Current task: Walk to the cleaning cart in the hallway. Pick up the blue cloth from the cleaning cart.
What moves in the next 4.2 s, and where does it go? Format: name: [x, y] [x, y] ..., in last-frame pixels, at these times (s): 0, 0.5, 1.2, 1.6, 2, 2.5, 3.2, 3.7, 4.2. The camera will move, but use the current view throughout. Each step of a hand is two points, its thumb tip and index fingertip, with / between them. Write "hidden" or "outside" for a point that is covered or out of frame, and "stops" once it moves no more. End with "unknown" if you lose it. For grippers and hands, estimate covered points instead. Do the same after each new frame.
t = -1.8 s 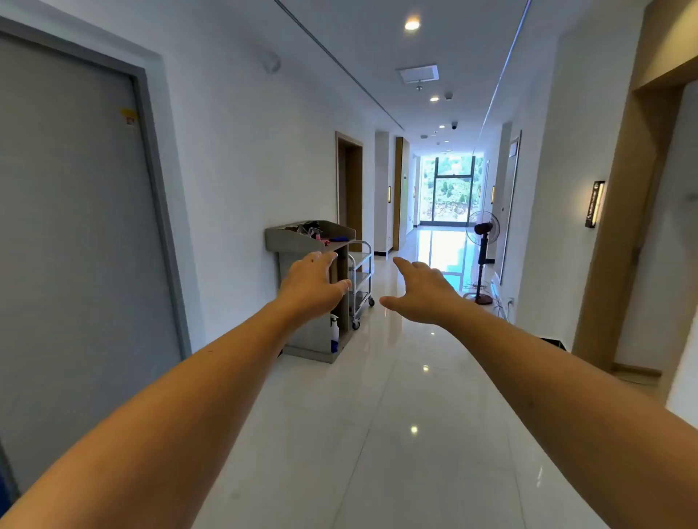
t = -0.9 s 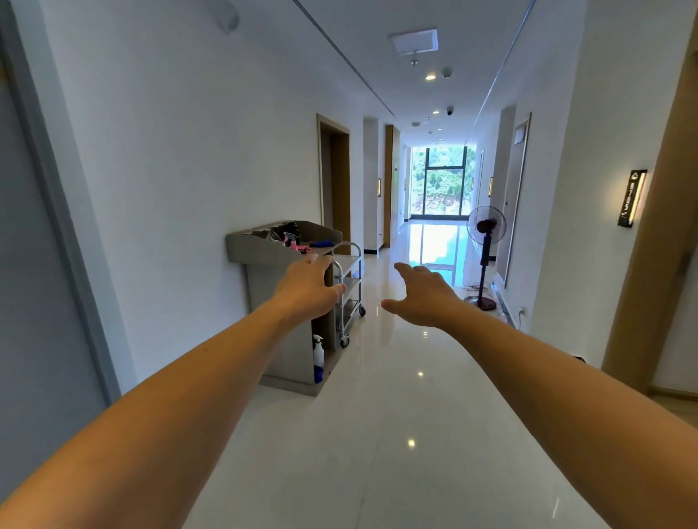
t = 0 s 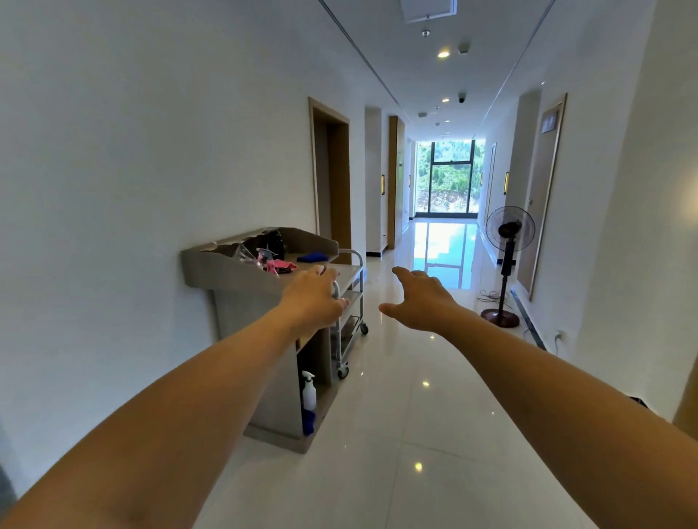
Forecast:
left hand: [349, 299]/[338, 268] [376, 262]/[365, 243] [343, 235]/[337, 224] [336, 235]/[330, 226] [340, 228]/[333, 220] [327, 238]/[321, 232] [301, 250]/[296, 245] [297, 252]/[293, 248] [307, 243]/[303, 239]
right hand: [377, 306]/[393, 268] [395, 272]/[406, 246] [351, 241]/[359, 225] [343, 243]/[349, 231] [347, 233]/[350, 224] [337, 242]/[337, 235] [308, 257]/[308, 252] [304, 260]/[304, 257] [316, 251]/[314, 248]

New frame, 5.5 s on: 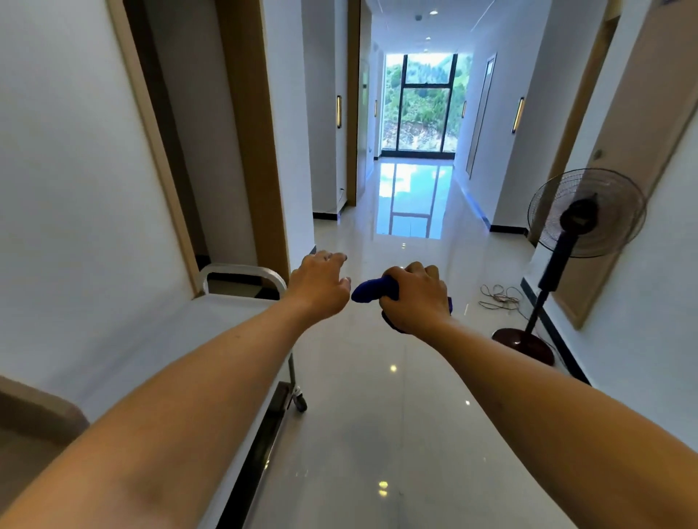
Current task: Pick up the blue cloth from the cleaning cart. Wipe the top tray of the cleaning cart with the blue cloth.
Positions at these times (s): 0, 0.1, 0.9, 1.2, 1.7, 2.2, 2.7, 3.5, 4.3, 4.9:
blue cloth: [395, 297] [384, 280] [244, 257] [213, 274] [190, 358] [189, 407] [170, 416] [90, 412] [161, 397] [215, 385]
left hand: [349, 277]/[343, 254] [342, 263]/[336, 242] [196, 269]/[184, 260] [156, 305]/[134, 301] [149, 405]/[123, 415] [151, 442]/[126, 444] [144, 455]/[117, 462] [149, 440]/[116, 460] [142, 441]/[113, 455] [164, 407]/[140, 417]
right hand: [385, 295]/[385, 276] [375, 278]/[376, 261] [235, 264]/[231, 257] [197, 284]/[197, 286] [176, 372]/[169, 376] [185, 429]/[170, 433] [161, 443]/[147, 437] [70, 442]/[53, 437] [147, 421]/[134, 413] [202, 407]/[193, 399]

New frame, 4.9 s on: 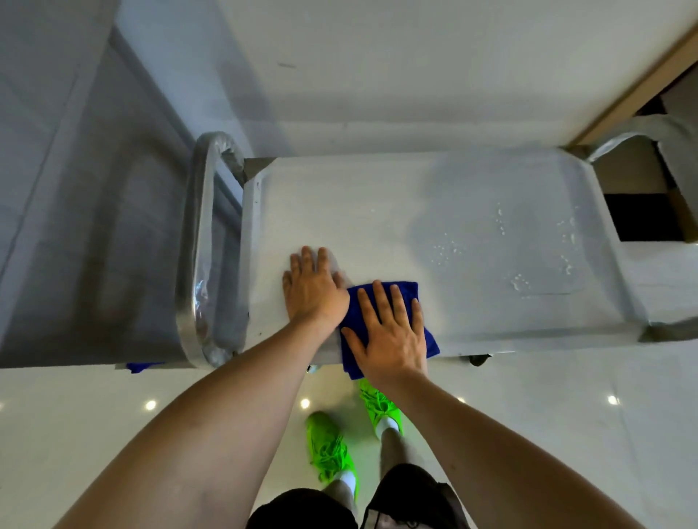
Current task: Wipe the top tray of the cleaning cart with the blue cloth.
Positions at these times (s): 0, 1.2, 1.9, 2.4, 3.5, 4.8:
blue cloth: [387, 327] [389, 182] [413, 304] [464, 307] [455, 194] [520, 226]
left hand: [336, 269]/[320, 244] [355, 263]/[341, 246] [349, 268]/[342, 236] [418, 253]/[411, 222] [429, 238]/[404, 215] [480, 220]/[462, 218]
right hand: [349, 326]/[366, 294] [360, 178]/[375, 152] [379, 300]/[397, 269] [430, 299]/[446, 267] [429, 192]/[441, 168] [493, 218]/[502, 193]

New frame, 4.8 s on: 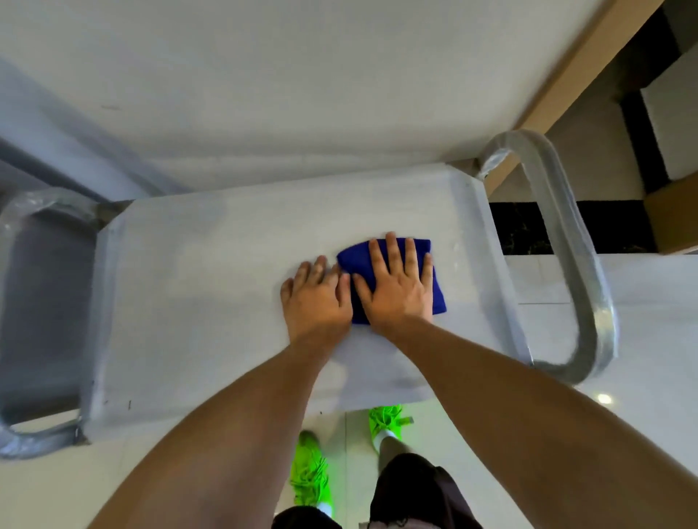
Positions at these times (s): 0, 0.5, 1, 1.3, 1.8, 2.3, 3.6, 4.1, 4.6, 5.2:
blue cloth: [393, 279] [383, 215] [417, 313] [455, 370] [463, 311] [442, 214] [160, 289] [264, 302] [436, 276] [391, 324]
left hand: [341, 277]/[335, 268] [347, 289]/[333, 269] [353, 281]/[332, 262] [418, 297]/[404, 271] [412, 272]/[397, 246] [382, 259]/[370, 232] [101, 326]/[87, 301] [226, 294]/[210, 262] [373, 287]/[354, 254] [266, 322]/[247, 286]
right hand: [359, 272]/[378, 240] [352, 210]/[372, 180] [382, 310]/[405, 273] [415, 359]/[440, 321] [427, 300]/[451, 269] [411, 205]/[436, 178] [120, 300]/[138, 258] [223, 329]/[225, 272] [406, 271]/[425, 240] [355, 312]/[390, 283]

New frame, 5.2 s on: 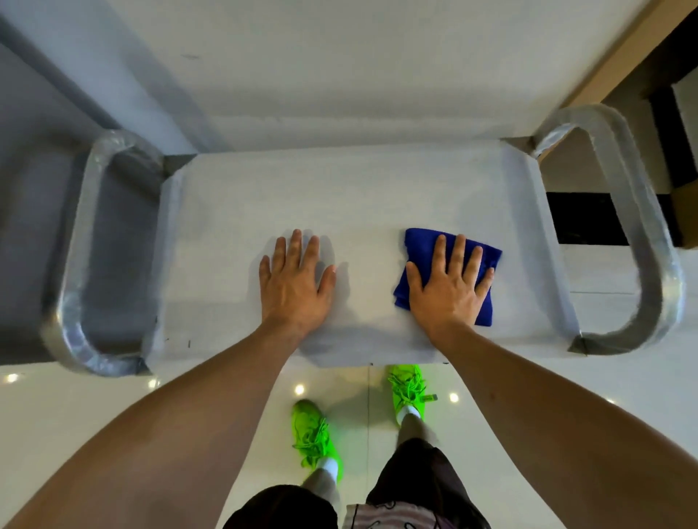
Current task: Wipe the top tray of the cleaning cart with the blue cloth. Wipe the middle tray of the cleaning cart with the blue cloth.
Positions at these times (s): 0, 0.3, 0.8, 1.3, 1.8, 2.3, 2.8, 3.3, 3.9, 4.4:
blue cloth: [447, 276] [343, 281] [223, 339] [354, 340] [519, 338] [511, 362] [381, 441] [302, 387] [289, 345] [285, 347]
left hand: [331, 266]/[310, 235] [225, 290]/[203, 257] [168, 305]/[150, 272] [311, 315]/[294, 280] [454, 346]/[433, 309] [416, 394]/[396, 353] [306, 463]/[283, 423] [266, 410]/[251, 388] [242, 330]/[239, 318] [242, 332]/[244, 326]
right hand: [414, 263]/[446, 238] [305, 276]/[337, 245] [178, 353]/[198, 307] [318, 349]/[331, 309] [490, 336]/[504, 302] [482, 369]/[499, 336] [389, 446]/[382, 415] [312, 391]/[301, 371] [261, 349]/[267, 326] [258, 350]/[266, 329]

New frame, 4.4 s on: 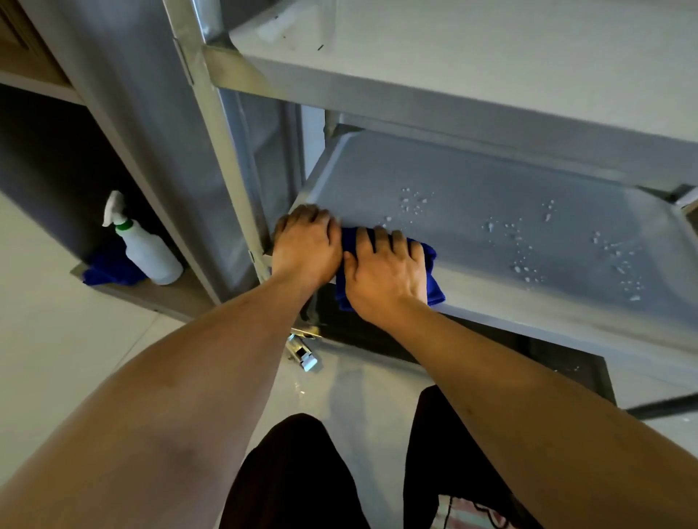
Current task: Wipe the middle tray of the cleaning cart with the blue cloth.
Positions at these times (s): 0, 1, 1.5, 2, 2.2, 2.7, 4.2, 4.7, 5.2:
blue cloth: [387, 268] [373, 185] [368, 154] [390, 212] [403, 245] [446, 274] [445, 228] [505, 293] [519, 259]
left hand: [333, 222]/[330, 228] [333, 212]/[327, 207] [334, 207]/[325, 205] [336, 208]/[325, 206] [336, 210]/[325, 204] [393, 223]/[382, 209] [390, 223]/[380, 211] [394, 220]/[381, 220] [464, 229]/[458, 222]
right hand: [351, 250]/[365, 236] [346, 169]/[357, 162] [345, 141]/[355, 132] [359, 202]/[365, 191] [371, 236]/[375, 216] [421, 247]/[425, 234] [417, 217]/[424, 207] [482, 275]/[480, 263] [502, 237]/[504, 227]

